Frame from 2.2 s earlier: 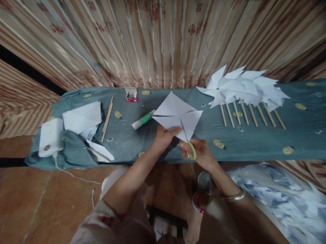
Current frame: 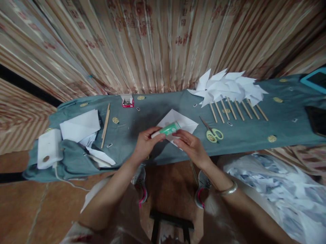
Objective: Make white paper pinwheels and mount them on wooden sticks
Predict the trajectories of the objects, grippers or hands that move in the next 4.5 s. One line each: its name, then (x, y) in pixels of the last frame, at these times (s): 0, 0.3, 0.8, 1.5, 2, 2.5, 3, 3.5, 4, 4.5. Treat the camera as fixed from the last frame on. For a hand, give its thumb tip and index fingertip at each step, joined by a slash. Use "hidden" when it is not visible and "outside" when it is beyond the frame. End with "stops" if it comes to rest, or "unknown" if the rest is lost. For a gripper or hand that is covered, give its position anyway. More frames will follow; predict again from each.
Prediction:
green and white glue tube: (167, 129) (182, 134) (192, 123) (193, 116) (187, 118) (184, 119) (182, 119) (182, 121) (184, 122) (186, 122)
white glue cap: (155, 135) (168, 138) (139, 124) (142, 123) stops
left hand: (165, 134)/(164, 131) (176, 142)/(175, 136) (138, 129)/(145, 122) (181, 144)/(181, 132) stops
right hand: (174, 140)/(172, 134) (176, 136)/(173, 136) (192, 119)/(190, 124) (185, 120)/(188, 124) (178, 124)/(183, 126) (176, 125)/(182, 126) (174, 126)/(180, 127) (174, 128)/(180, 129) (176, 129)/(182, 130) (178, 129)/(184, 129)

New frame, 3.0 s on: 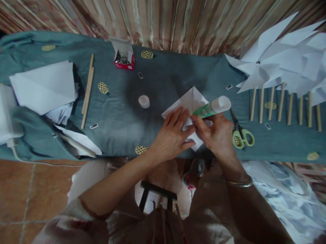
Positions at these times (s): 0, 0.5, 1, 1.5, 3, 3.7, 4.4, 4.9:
white paper square with diagonal cuts: (192, 117) (192, 117) (192, 117) (193, 117) (192, 117) (192, 117) (192, 119) (199, 121)
green and white glue tube: (210, 108) (208, 111) (211, 113) (215, 114) (211, 106) (208, 109) (248, 109) (254, 113)
left hand: (195, 145)/(195, 128) (194, 144)/(194, 129) (193, 142)/(196, 128) (193, 143)/(197, 128) (193, 143)/(196, 129) (193, 143)/(194, 130) (194, 143)/(198, 126) (147, 104)/(148, 92)
right hand: (192, 116)/(198, 117) (192, 119)/(198, 120) (194, 121)/(200, 122) (197, 121)/(202, 121) (194, 115)/(201, 114) (191, 117)/(198, 118) (230, 108)/(226, 113) (249, 109)/(235, 115)

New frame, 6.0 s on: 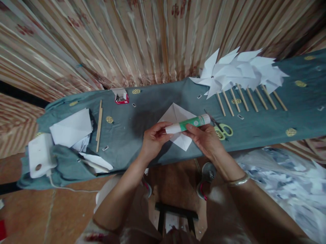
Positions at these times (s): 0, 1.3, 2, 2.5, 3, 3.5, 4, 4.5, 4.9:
green and white glue tube: (189, 124) (133, 122) stops
white glue cap: (172, 129) (125, 130) stops
left hand: (175, 135)/(171, 126) (170, 146)/(174, 137) (176, 140)/(178, 139) (176, 139)/(178, 136) (176, 138)/(180, 137) stops
right hand: (187, 125)/(188, 125) (192, 138)/(185, 133) (190, 140)/(185, 136) (183, 136)/(182, 138) (185, 135)/(183, 137) (184, 136)/(183, 137) (184, 136)/(183, 137) (187, 134)/(182, 131) (184, 134)/(176, 129)

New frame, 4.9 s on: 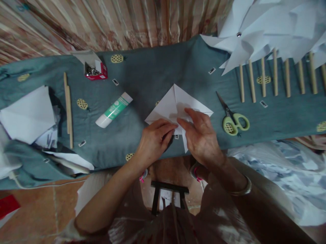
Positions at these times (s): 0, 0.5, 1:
left hand: (173, 131)/(179, 128) (176, 135)/(179, 130) (165, 131)/(171, 127)
right hand: (185, 129)/(174, 121) (193, 123)/(183, 111) (202, 113)/(201, 107)

